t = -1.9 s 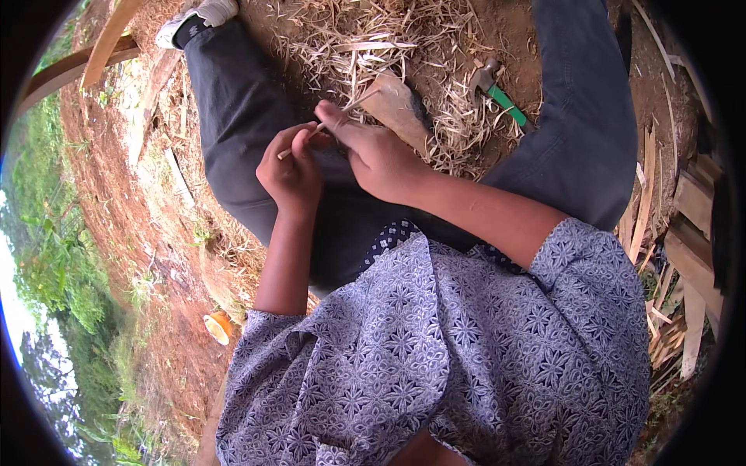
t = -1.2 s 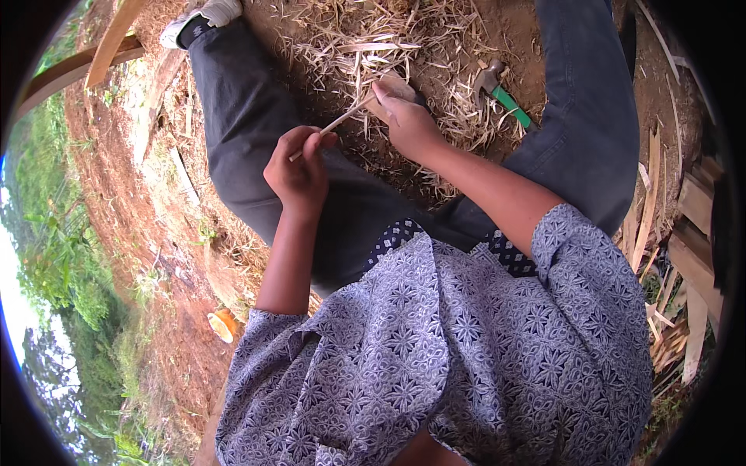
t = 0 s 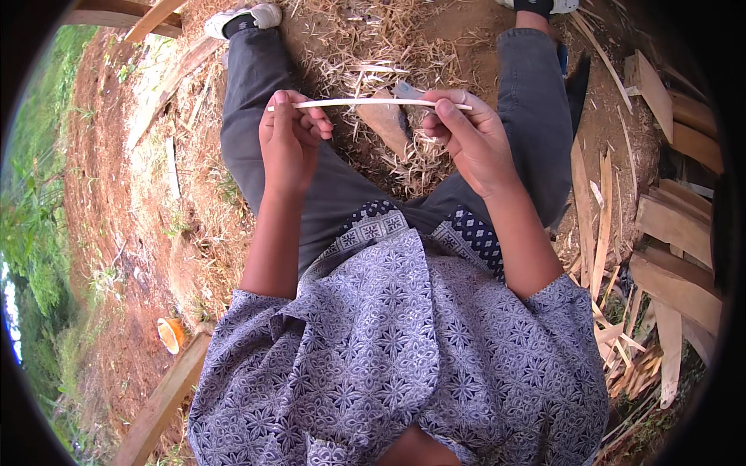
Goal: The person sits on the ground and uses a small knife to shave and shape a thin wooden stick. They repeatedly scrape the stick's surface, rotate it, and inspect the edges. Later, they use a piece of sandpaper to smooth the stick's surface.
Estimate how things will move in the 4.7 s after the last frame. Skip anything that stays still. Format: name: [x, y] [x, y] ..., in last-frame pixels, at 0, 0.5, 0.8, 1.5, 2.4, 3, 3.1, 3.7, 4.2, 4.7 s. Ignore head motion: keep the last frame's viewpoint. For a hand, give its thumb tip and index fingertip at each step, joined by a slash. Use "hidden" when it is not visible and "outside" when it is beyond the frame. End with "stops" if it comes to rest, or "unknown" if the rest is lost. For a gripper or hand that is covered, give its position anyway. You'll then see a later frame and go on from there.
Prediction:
thin wooden stick: [368, 101] [405, 93] [345, 93] [356, 124] [350, 117] [334, 116] [342, 116] [349, 112] [351, 113] [349, 122]
small grayish-purple piece of sandpaper: [411, 93] [403, 84] [423, 66] [414, 97] [392, 106] hidden hidden hidden [329, 124] [386, 122]
left hand: [277, 93]/[303, 99] [393, 118]/[390, 79] [348, 87]/[330, 54] [343, 128]/[348, 128] [335, 123]/[353, 131] [305, 119]/[334, 131] [319, 120]/[338, 133] [317, 122]/[331, 138] [323, 126]/[334, 143] [337, 127]/[347, 143]
right hand: [444, 106]/[426, 98] [413, 84]/[399, 72] [409, 74]/[410, 51] [422, 99]/[417, 96] [402, 114]/[392, 95] [375, 124]/[356, 95] [372, 128]/[354, 97] [357, 149]/[331, 118] [358, 151]/[330, 118] [383, 119]/[371, 103]

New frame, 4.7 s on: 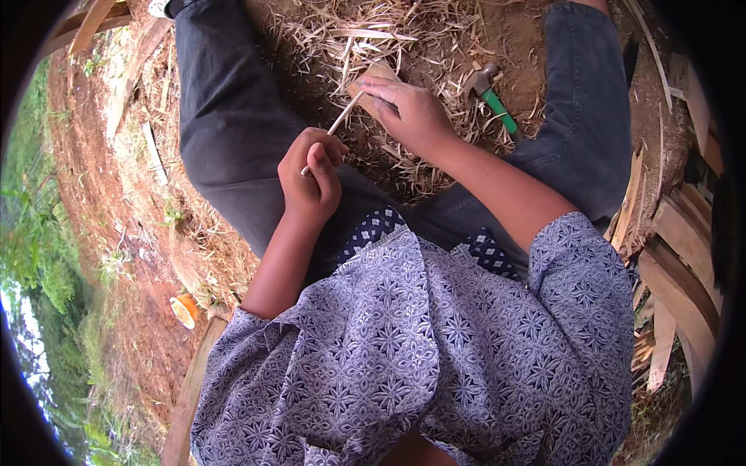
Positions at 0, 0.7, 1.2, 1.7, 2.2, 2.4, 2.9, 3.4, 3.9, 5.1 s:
thin wooden stick: [335, 126] [335, 124] [340, 123] [346, 120] [341, 117] [335, 115] [341, 106] [364, 84] [362, 95] [332, 116]
small grayish-purple piece of sandpaper: [384, 103] [391, 94] [391, 91] [389, 94] hidden hidden hidden [390, 74] hidden [363, 127]
left hand: [319, 141]/[335, 149] [321, 138]/[339, 148] [328, 147]/[341, 151] [335, 145]/[355, 141] [326, 133]/[345, 138] [320, 128]/[339, 134] [331, 111]/[345, 122] [349, 89]/[358, 95] [355, 107]/[360, 99] [318, 132]/[335, 137]
right hand: [380, 100]/[363, 78] [389, 98]/[376, 69] [390, 104]/[369, 81] [391, 102]/[375, 78] [395, 105]/[376, 80] [370, 110]/[345, 81] [380, 103]/[361, 77] [388, 82]/[376, 57] [375, 71]/[359, 54] [362, 129]/[332, 102]

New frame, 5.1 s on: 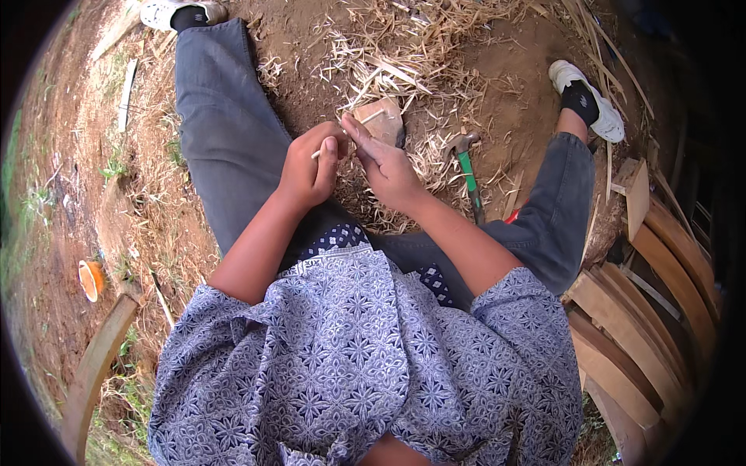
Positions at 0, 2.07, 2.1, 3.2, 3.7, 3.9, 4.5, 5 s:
small grayish-purple piece of sandpaper: [364, 149] hidden hidden [493, 91] [559, 182] [562, 168] [569, 109] [385, 136]
left hand: [334, 137]/[341, 149] [344, 137]/[345, 144] [345, 136]/[346, 143] [348, 140]/[346, 144] [353, 134]/[350, 136] [350, 135]/[348, 137] [345, 132]/[345, 138] [358, 144]/[350, 155]
right hand: [361, 151]/[347, 118] [382, 140]/[371, 116] [390, 137]/[380, 116] [501, 102]/[497, 88] [559, 164]/[556, 172] [566, 151]/[564, 163] [588, 98]/[574, 103] [385, 135]/[379, 110]

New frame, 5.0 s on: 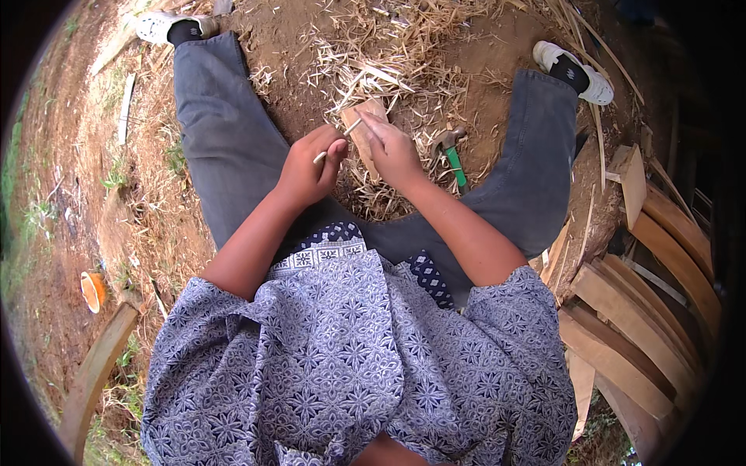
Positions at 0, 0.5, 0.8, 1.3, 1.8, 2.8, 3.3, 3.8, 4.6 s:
thin wooden stick: [344, 134] [341, 133] [339, 132] [337, 132] [334, 130] [336, 127] [331, 129] [326, 124] [330, 123]
left hand: [343, 139]/[337, 152] [334, 141]/[332, 153] [331, 132]/[331, 141] [327, 130]/[325, 129] [324, 127]/[319, 122] [322, 124]/[331, 135] [316, 125]/[321, 130] [313, 119]/[323, 134] [315, 116]/[327, 132]
right hand: [372, 133]/[364, 109] [381, 145]/[367, 119] [366, 138]/[353, 111] [365, 144]/[355, 116] [360, 137]/[352, 108] [366, 130]/[363, 107] [375, 131]/[370, 108] stops

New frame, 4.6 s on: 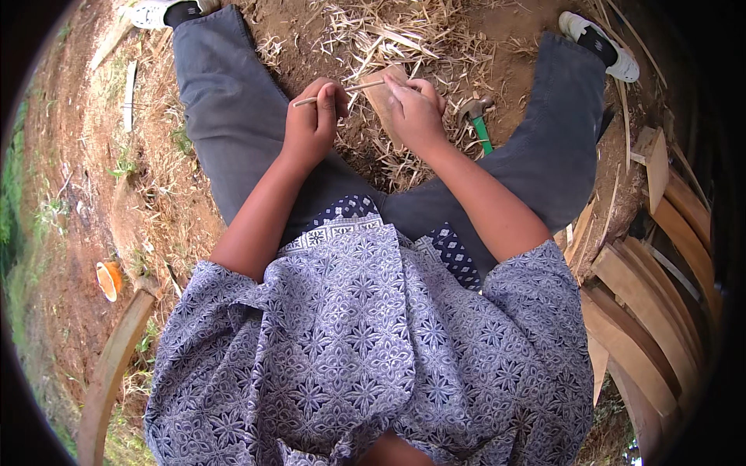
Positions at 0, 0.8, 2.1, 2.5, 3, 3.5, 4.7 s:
small grayish-purple piece of sandpaper: hidden [404, 88] [400, 94] [398, 94] [396, 94] [384, 100] [401, 89]
right hand: [391, 99]/[386, 76] [395, 85]/[392, 77] [396, 101]/[392, 75] [395, 101]/[391, 74] [394, 94]/[385, 76] [382, 99]/[369, 65] [396, 88]/[400, 63]

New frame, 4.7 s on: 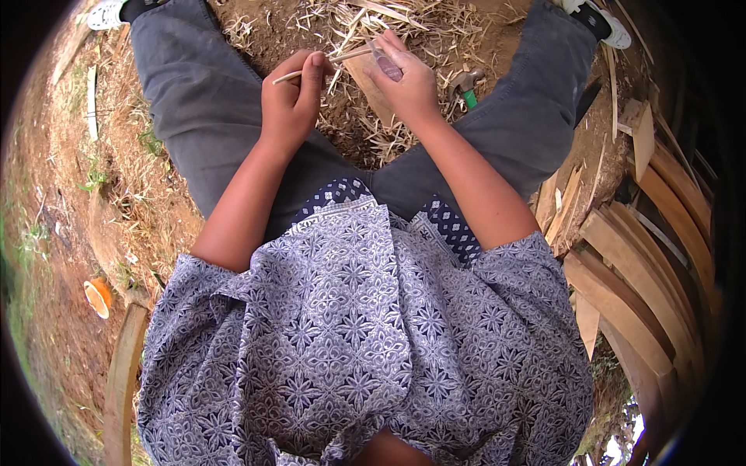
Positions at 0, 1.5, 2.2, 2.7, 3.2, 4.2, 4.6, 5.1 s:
left hand: [320, 55]/[330, 73] [328, 61]/[341, 73] [326, 57]/[341, 74] [324, 58]/[335, 74] [326, 60]/[335, 77] [344, 62]/[348, 76] [335, 57]/[338, 67] [310, 39]/[330, 47]
right hand: [380, 62]/[383, 35] [382, 68]/[383, 49] [377, 66]/[376, 48] [374, 68]/[369, 46] [387, 79]/[378, 52] [383, 70]/[377, 47] [361, 92]/[351, 64] [381, 59]/[381, 37]

